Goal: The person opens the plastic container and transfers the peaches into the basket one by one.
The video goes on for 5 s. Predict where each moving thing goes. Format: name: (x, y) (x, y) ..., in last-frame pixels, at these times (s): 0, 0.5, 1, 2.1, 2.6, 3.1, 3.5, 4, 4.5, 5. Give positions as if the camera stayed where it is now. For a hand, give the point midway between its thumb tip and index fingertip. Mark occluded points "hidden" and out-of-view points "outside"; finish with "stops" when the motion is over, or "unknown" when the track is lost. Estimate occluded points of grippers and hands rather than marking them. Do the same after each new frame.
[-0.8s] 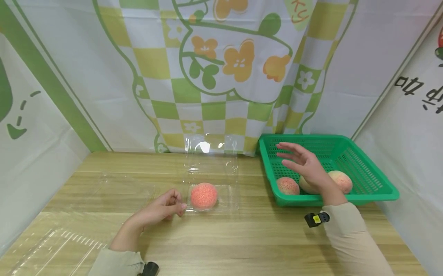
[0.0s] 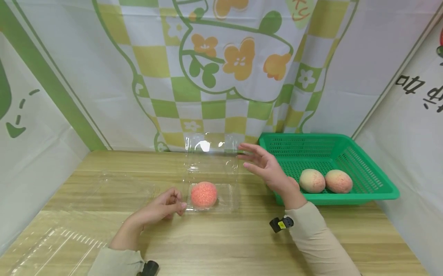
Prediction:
bright pink-orange peach: (204, 195) (204, 195) (204, 195) (203, 195) (203, 196) (202, 196) (201, 194) (202, 193) (204, 188) (210, 180)
right hand: (236, 154) (217, 168) (206, 178) (196, 190) (194, 192) (194, 192) (194, 191) (194, 189) (196, 184) (202, 176)

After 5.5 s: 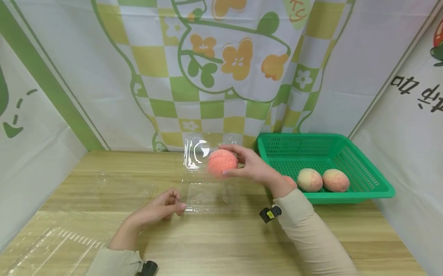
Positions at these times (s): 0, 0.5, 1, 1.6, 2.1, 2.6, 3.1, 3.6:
bright pink-orange peach: (223, 164) (243, 154) (263, 151) (280, 139) (285, 132) (285, 137) (280, 150) hidden
right hand: (214, 160) (234, 150) (255, 146) (271, 134) (277, 128) (277, 132) (271, 147) unknown

